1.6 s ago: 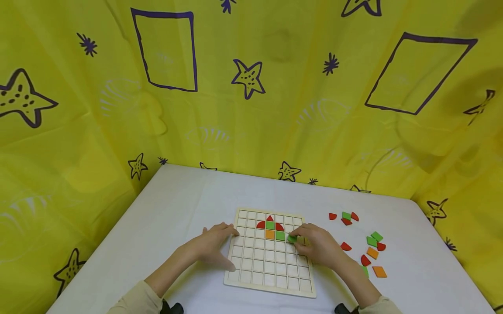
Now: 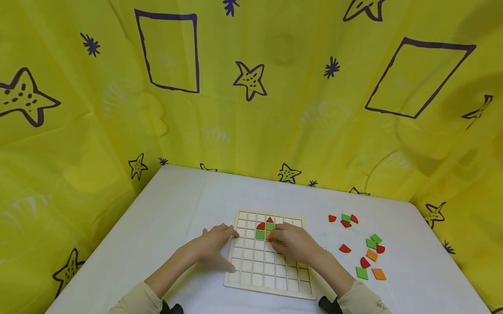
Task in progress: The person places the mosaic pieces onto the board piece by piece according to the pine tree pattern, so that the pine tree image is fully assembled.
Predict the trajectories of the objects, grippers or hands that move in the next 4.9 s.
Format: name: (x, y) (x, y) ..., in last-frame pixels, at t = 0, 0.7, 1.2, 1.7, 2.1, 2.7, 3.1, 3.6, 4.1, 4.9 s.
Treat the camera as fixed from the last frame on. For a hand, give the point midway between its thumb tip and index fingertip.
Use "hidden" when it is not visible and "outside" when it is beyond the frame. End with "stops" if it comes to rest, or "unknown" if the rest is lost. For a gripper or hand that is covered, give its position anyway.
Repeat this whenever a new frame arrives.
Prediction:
red quarter-circle tile: (345, 249) hidden hidden (348, 246) (341, 245) (338, 243) (338, 243) (336, 243) (334, 244) (331, 243)
right hand: (274, 244) (315, 249) (345, 244) (346, 251) (345, 250) (342, 248) (341, 245) (338, 247) (334, 250) (331, 249)

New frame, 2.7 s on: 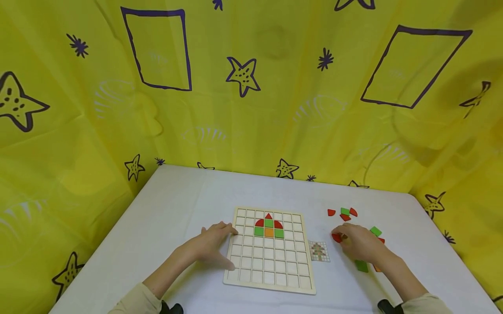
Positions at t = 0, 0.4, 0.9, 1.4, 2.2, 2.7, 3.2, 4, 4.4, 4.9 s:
red quarter-circle tile: (337, 237) (337, 237) (335, 237) (334, 238) (331, 237) (305, 230) (289, 233) stops
right hand: (342, 242) (341, 239) (337, 241) (333, 244) (331, 243) (305, 235) (289, 238) (305, 237) (337, 243) (362, 255)

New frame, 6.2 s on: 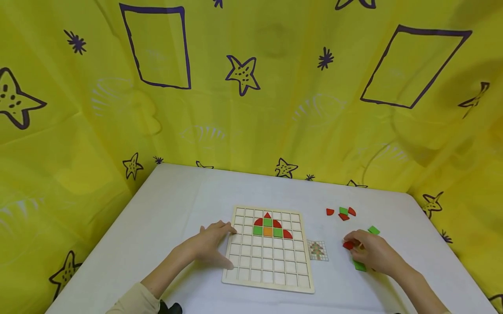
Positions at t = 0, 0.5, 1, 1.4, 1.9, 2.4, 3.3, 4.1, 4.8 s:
red quarter-circle tile: (348, 245) (330, 236) (304, 229) (286, 230) (266, 231) (250, 230) stops
right hand: (351, 250) (333, 240) (307, 234) (289, 234) (269, 235) (253, 233) (257, 239) (301, 244) (337, 253)

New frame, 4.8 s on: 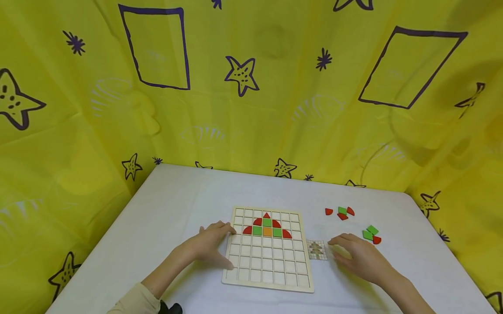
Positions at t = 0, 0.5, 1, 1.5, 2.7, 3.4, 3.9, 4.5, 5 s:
green square tile: (358, 264) (358, 264) (358, 264) (358, 264) (352, 260) (328, 251) (305, 242) (276, 242) (267, 242)
right hand: (336, 252) (356, 253) (365, 258) (362, 268) (355, 266) (331, 254) (308, 246) (278, 246) (270, 245)

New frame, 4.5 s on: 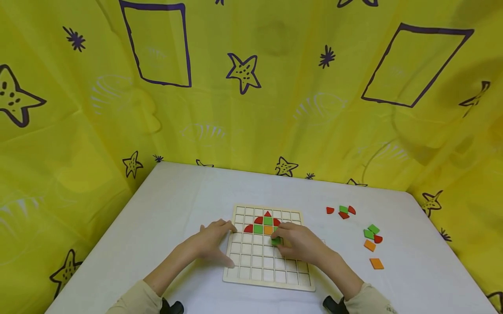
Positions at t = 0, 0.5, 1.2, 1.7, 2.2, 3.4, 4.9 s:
right hand: (280, 244) (272, 243) (285, 248) (309, 249) (331, 252) (379, 246) (381, 241)

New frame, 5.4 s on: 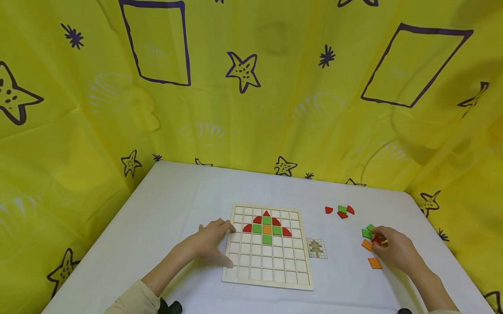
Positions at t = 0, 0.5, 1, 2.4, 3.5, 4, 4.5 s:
red quarter-circle tile: (378, 238) (376, 236) (351, 231) (284, 239) (277, 241) stops
right hand: (378, 240) (375, 239) (350, 234) (284, 241) (283, 245) (310, 239) (333, 233)

